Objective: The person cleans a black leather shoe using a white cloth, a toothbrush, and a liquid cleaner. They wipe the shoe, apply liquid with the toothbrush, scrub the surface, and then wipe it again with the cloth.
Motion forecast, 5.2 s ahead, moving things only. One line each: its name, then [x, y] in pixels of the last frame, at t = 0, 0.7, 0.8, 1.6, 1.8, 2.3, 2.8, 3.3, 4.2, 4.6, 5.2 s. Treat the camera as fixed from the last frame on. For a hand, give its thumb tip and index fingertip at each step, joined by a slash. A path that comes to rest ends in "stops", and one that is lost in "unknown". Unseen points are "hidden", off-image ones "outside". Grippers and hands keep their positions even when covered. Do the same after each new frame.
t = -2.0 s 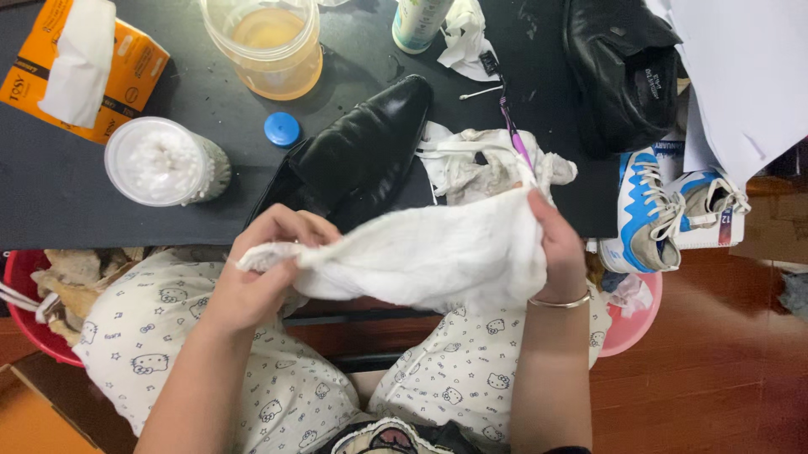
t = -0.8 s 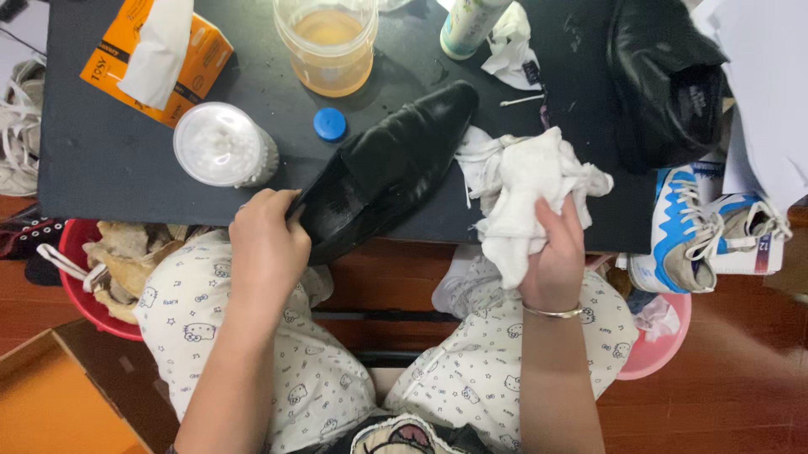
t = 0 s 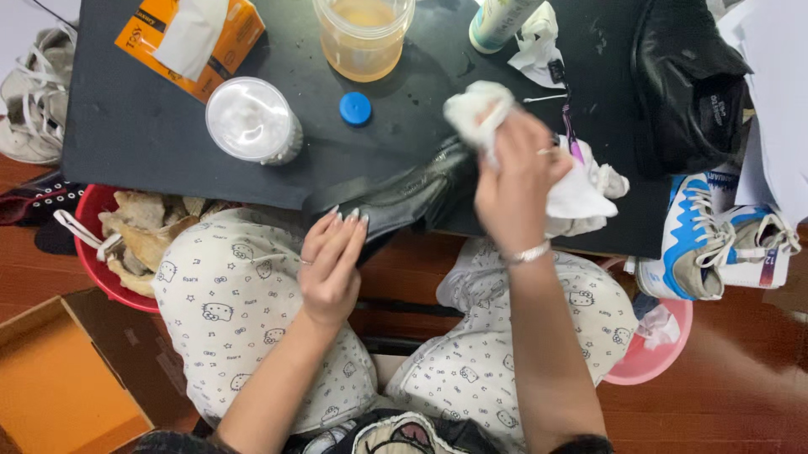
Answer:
black leather loafer: [394, 202] [413, 175] [407, 170] [398, 150] [398, 151] [396, 156] [409, 150] [420, 188] [423, 188] [418, 194] [417, 196]
white cloth with straps: [524, 145] [547, 171] [528, 185] [419, 212] [425, 211] [442, 216] [424, 169] [510, 139] [548, 219] [610, 137] [541, 146]
left hand: [347, 245]/[361, 219] [331, 199]/[339, 173] [333, 202]/[335, 178] [335, 231]/[319, 212] [331, 231]/[317, 221] [328, 227]/[318, 216] [332, 232]/[323, 216] [339, 232]/[336, 192] [325, 237]/[335, 200] [330, 240]/[335, 199] [386, 184]/[406, 193]
right hand: [485, 161]/[479, 120] [571, 172]/[571, 154] [545, 186]/[552, 165] [358, 223]/[351, 197] [364, 228]/[356, 214] [460, 218]/[455, 184] [415, 207]/[384, 193] [496, 179]/[493, 147] [543, 220]/[534, 189] [663, 138]/[644, 109] [556, 156]/[556, 162]

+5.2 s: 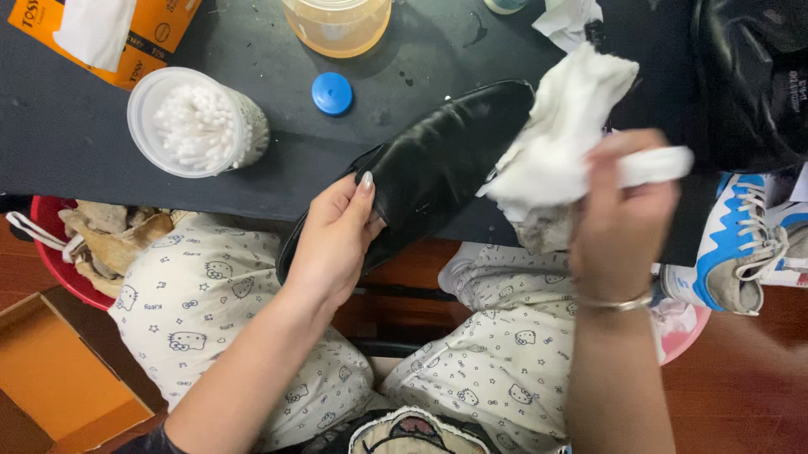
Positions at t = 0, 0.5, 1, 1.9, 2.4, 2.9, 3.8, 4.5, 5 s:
black leather loafer: [410, 177] [405, 173] [405, 170] [410, 148] [381, 182] [381, 182] [381, 182] [381, 182] [385, 200]
white cloth with straps: [571, 136] [483, 175] [465, 189] [720, 38] [671, 55] stops
white paper tissue: [95, 30] [95, 30] [95, 30] [95, 30] [95, 30] [95, 30] outside [501, 217] [473, 70]
left hand: [368, 178]/[394, 188] [368, 197]/[379, 220] [358, 192]/[374, 213] [332, 172]/[366, 161] [125, 121]/[72, 57] outside outside [486, 339]/[506, 259] [372, 309]/[275, 239]
right hand: [591, 152]/[588, 159] [419, 223]/[408, 207] [401, 230]/[396, 223] [774, 104]/outside [588, 148]/[594, 119] [563, 172]/[561, 138] [496, 182]/[495, 149] [520, 198]/[490, 175] [483, 113]/[488, 79]

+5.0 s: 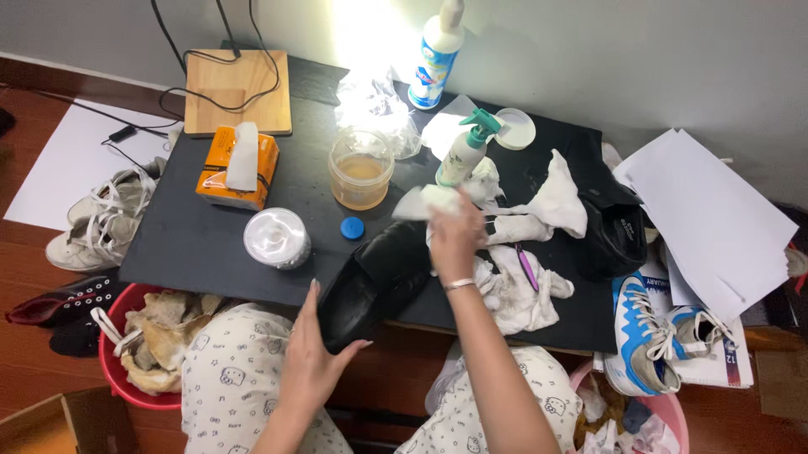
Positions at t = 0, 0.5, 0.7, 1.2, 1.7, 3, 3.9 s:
black leather loafer: [376, 280] [372, 277] [377, 266] [379, 267] [375, 253] stops
white paper tissue: [427, 204] [413, 201] [389, 254] [406, 266] [379, 274] [380, 289] [388, 292]
left hand: [365, 341]/[310, 281] [353, 330]/[304, 281] [353, 325]/[302, 273] [352, 324]/[302, 272] [352, 318]/[293, 270] [327, 330]/[316, 337] [328, 306]/[326, 290]
right hand: [435, 227]/[435, 208] [435, 243]/[414, 209] [408, 290]/[385, 262] [408, 300]/[397, 275] [391, 318]/[377, 293] [380, 303]/[380, 268] [391, 305]/[397, 282]

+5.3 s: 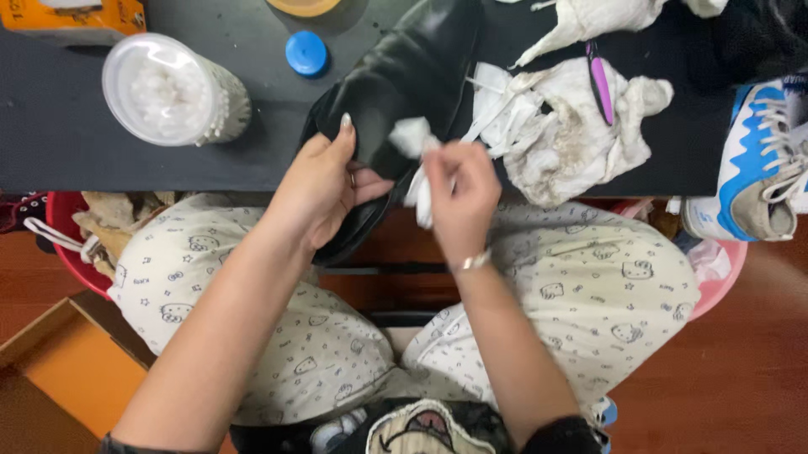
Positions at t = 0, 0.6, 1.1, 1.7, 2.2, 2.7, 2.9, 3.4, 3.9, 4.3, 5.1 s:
black leather loafer: [385, 120] [376, 113] [364, 97] [402, 119] [405, 204] [398, 156] [399, 166] [392, 160] [381, 144] [376, 153] [369, 152]
white paper tissue: [417, 164] [425, 149] [357, 174] [453, 208] [438, 174] [393, 166] [422, 138] [393, 155] [601, 65] [491, 132] [454, 83]
left hand: [346, 122]/[376, 139] [328, 103]/[363, 130] [316, 92]/[342, 113] [390, 163]/[377, 180] [426, 237]/[428, 213] [422, 211]/[439, 175] [410, 212]/[435, 179] [434, 213]/[438, 185] [399, 209]/[399, 203] [393, 209]/[393, 205] [393, 203]/[393, 194]
right hand: [426, 153]/[435, 159] [444, 140]/[446, 134] [376, 184]/[375, 179] [484, 199]/[485, 195] [469, 188]/[451, 167] [410, 170]/[406, 158] [437, 149]/[434, 138] [416, 174]/[402, 158] [670, 57]/[656, 6] [523, 131]/[497, 116] [445, 146]/[459, 85]

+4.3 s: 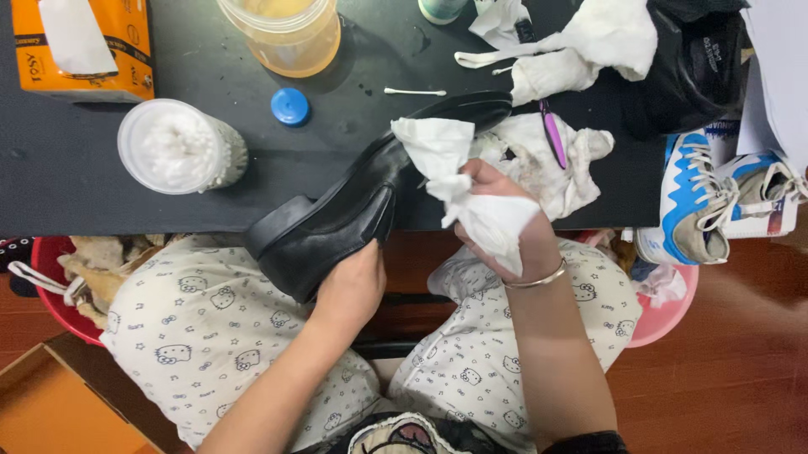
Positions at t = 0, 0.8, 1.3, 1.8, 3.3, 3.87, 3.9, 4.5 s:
black leather loafer: [360, 202] [353, 202] [360, 210] [377, 225] [340, 201] [359, 188] stops
white paper tissue: [461, 187] [425, 148] [464, 152] [434, 161] [385, 147] [423, 155] [417, 167] [445, 96]
left hand: [378, 252]/[377, 248] [377, 247]/[378, 238] [395, 264]/[394, 249] [404, 251]/[402, 222] [319, 216]/[337, 212] [307, 216]/[350, 206] [306, 217]/[349, 207] [309, 224]/[351, 219]
right hand: [488, 185]/[465, 174] [422, 200]/[429, 151] [472, 165]/[489, 132] [441, 202]/[432, 158] [411, 189]/[380, 148] [427, 195]/[416, 161] [425, 203]/[414, 170] [458, 131]/[449, 87]

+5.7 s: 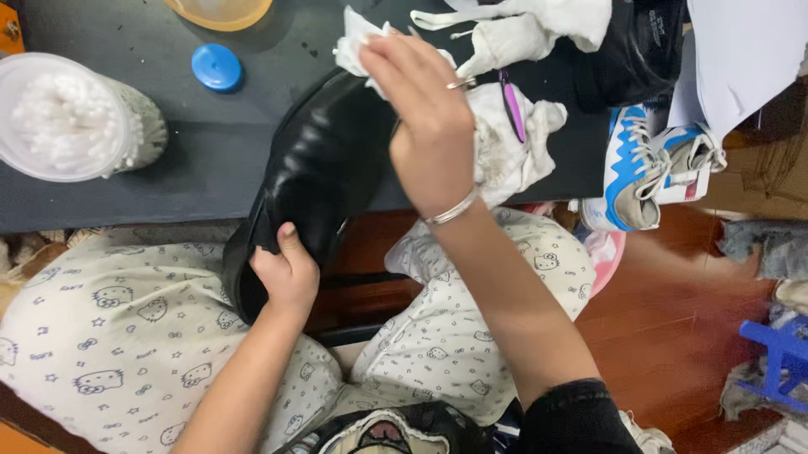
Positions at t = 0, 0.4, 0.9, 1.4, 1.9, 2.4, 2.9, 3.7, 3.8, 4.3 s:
black leather loafer: [316, 183] [322, 181] [323, 199] [333, 234] [336, 232] [364, 199] [377, 203] [371, 207] [370, 207] [382, 203]
white paper tissue: [366, 48] [380, 39] [451, 175] [470, 147] [464, 149] [486, 151] [435, 178] [406, 186] [402, 186] [574, 125]
left hand: [287, 223]/[290, 207] [300, 218]/[304, 205] [357, 245]/[348, 215] [368, 254]/[369, 221] [380, 312]/[371, 284] [388, 234]/[345, 126] [370, 242]/[355, 141] [375, 239]/[351, 140] [374, 238]/[353, 141] [368, 239]/[351, 145]
right hand: [396, 98]/[362, 55] [412, 94]/[382, 43] [452, 178]/[462, 141] [462, 157]/[465, 114] [440, 154]/[449, 113] [468, 155]/[470, 113] [421, 203]/[412, 175] [410, 221]/[386, 189] [405, 219]/[388, 188] [568, 144]/[568, 119]

